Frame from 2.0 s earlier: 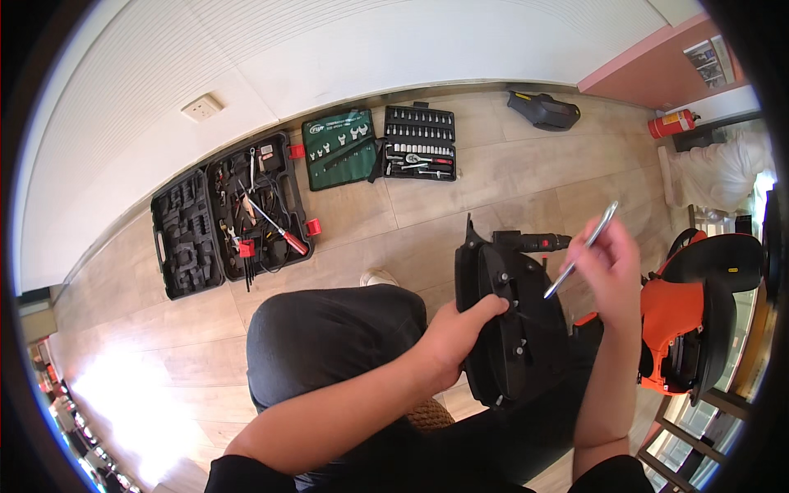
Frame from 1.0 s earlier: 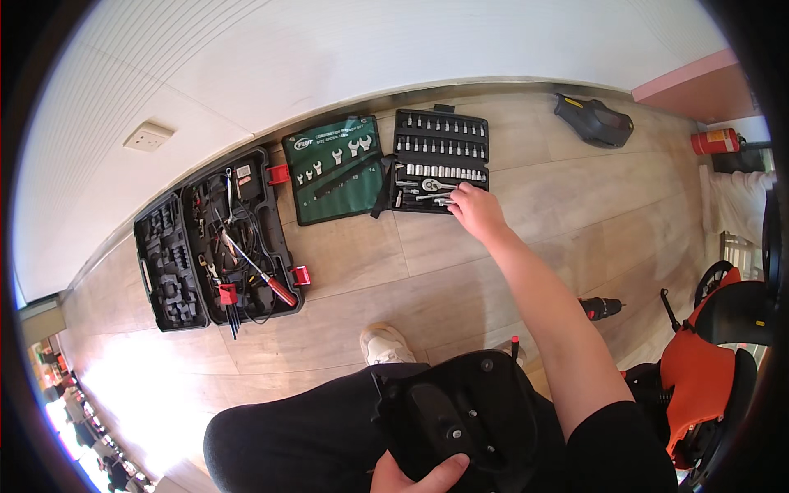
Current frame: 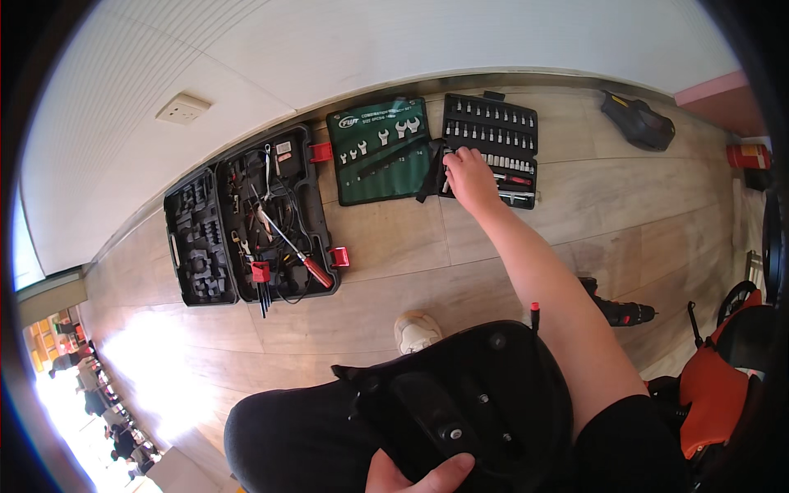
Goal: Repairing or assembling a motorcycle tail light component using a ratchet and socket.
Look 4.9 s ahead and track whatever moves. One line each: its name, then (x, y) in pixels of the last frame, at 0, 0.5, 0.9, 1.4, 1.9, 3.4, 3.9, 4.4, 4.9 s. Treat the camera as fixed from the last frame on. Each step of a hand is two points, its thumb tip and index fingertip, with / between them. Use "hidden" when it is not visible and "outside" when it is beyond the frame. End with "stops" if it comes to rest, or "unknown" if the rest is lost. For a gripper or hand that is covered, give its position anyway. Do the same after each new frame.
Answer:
black motorcycle tail light assembly: (466, 407) (484, 418) (516, 428) (539, 461) (543, 463) (538, 468) (553, 453) (552, 447) (551, 445)
small chrome socket tool: (449, 173) (488, 191) (638, 388) (571, 427) (574, 430) (573, 422) hidden hidden hidden
left hand: (466, 456)/(467, 424) (480, 436)/(480, 406) (512, 438)/(513, 409) (529, 452)/(541, 428) (526, 438)/(542, 434) (534, 433)/(545, 432) (547, 432)/(549, 428) stops
right hand: (452, 171)/(451, 165) (506, 191)/(500, 181) (613, 385)/(610, 375) (586, 425)/(580, 422) (596, 424)/(583, 423) (575, 431)/(575, 422) (572, 430)/(581, 422) (575, 434)/(579, 425) (568, 437)/(574, 423)

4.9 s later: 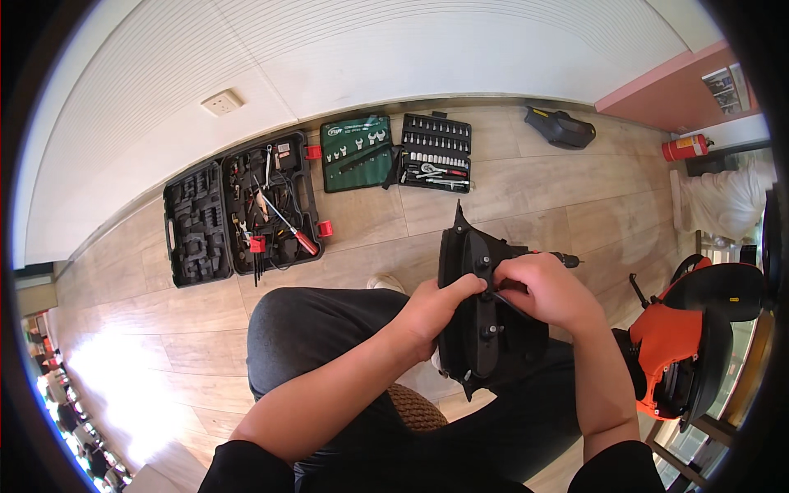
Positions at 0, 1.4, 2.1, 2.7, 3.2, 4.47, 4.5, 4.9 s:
black motorcycle tail light assembly: (488, 303) (489, 306) (502, 279) (523, 241) (512, 255) (513, 260) stops
small chrome socket tool: hidden hidden (528, 243) (533, 235) (536, 227) (540, 218) stops
left hand: (479, 279)/(484, 292) (484, 282)/(485, 285) (493, 235)/(496, 251) (526, 190)/(525, 205) (515, 204)/(508, 219) (509, 211)/(508, 229) (510, 212)/(508, 230) (511, 220)/(508, 234)
right hand: (500, 299)/(500, 284) (501, 288)/(509, 278) (520, 250)/(537, 249) (543, 209)/(545, 194) (547, 227)/(542, 220) (535, 227)/(535, 221) (535, 228)/(536, 222) (527, 230)/(544, 233)

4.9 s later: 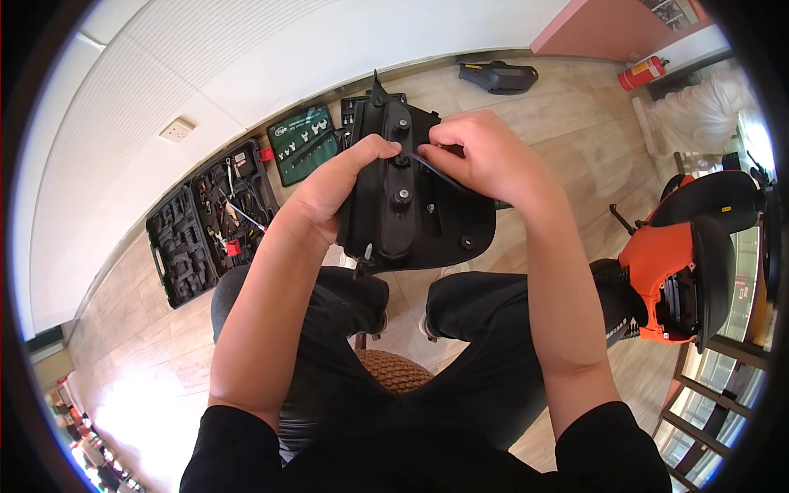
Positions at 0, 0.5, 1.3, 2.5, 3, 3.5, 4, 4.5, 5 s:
black motorcycle tail light assembly: (415, 189) (417, 188) (417, 189) (442, 184) (442, 185) (439, 182) (432, 191) stops
small chrome socket tool: (436, 140) (440, 143) (466, 139) hidden hidden hidden hidden hidden hidden
left hand: (394, 144)/(407, 162) (397, 141)/(410, 162) (399, 143)/(411, 163) (435, 156)/(427, 174) (439, 157)/(431, 171) (434, 153)/(432, 168) (423, 161)/(424, 165) (416, 156)/(420, 166) (412, 153)/(419, 172)
right hand: (426, 154)/(448, 153) (427, 159)/(436, 149) (455, 118)/(484, 129) (472, 179)/(452, 150) (470, 178)/(456, 149) (462, 175)/(456, 154) (453, 181)/(451, 161) (447, 179)/(446, 164) (446, 173)/(447, 157)

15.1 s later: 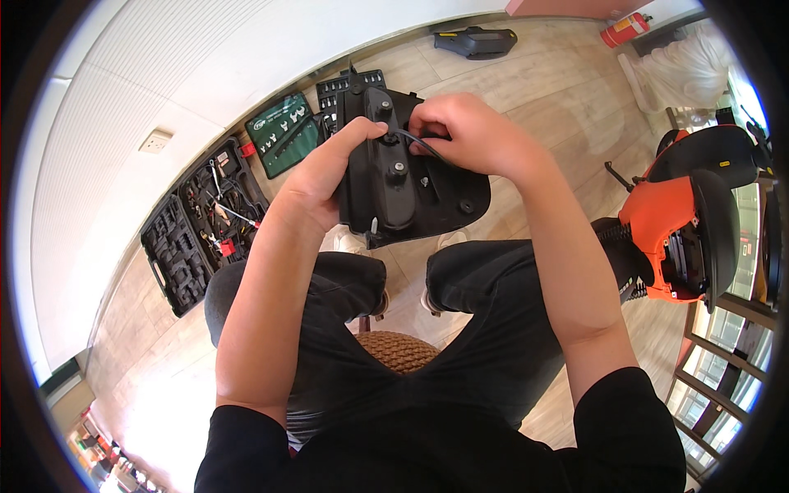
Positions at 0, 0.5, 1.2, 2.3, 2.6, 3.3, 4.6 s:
black motorcycle tail light assembly: (411, 165) (410, 168) (413, 168) (412, 166) (412, 166) (411, 165) (449, 196)
left hand: (379, 121)/(393, 141) (384, 119)/(395, 140) (385, 124)/(397, 142) (384, 123)/(397, 142) (384, 128)/(396, 142) (381, 120)/(395, 138) (420, 207)/(429, 165)
right hand: (427, 140)/(420, 131) (423, 147)/(418, 137) (426, 143)/(423, 132) (427, 143)/(425, 131) (425, 140)/(421, 133) (426, 111)/(406, 107) (477, 149)/(460, 118)

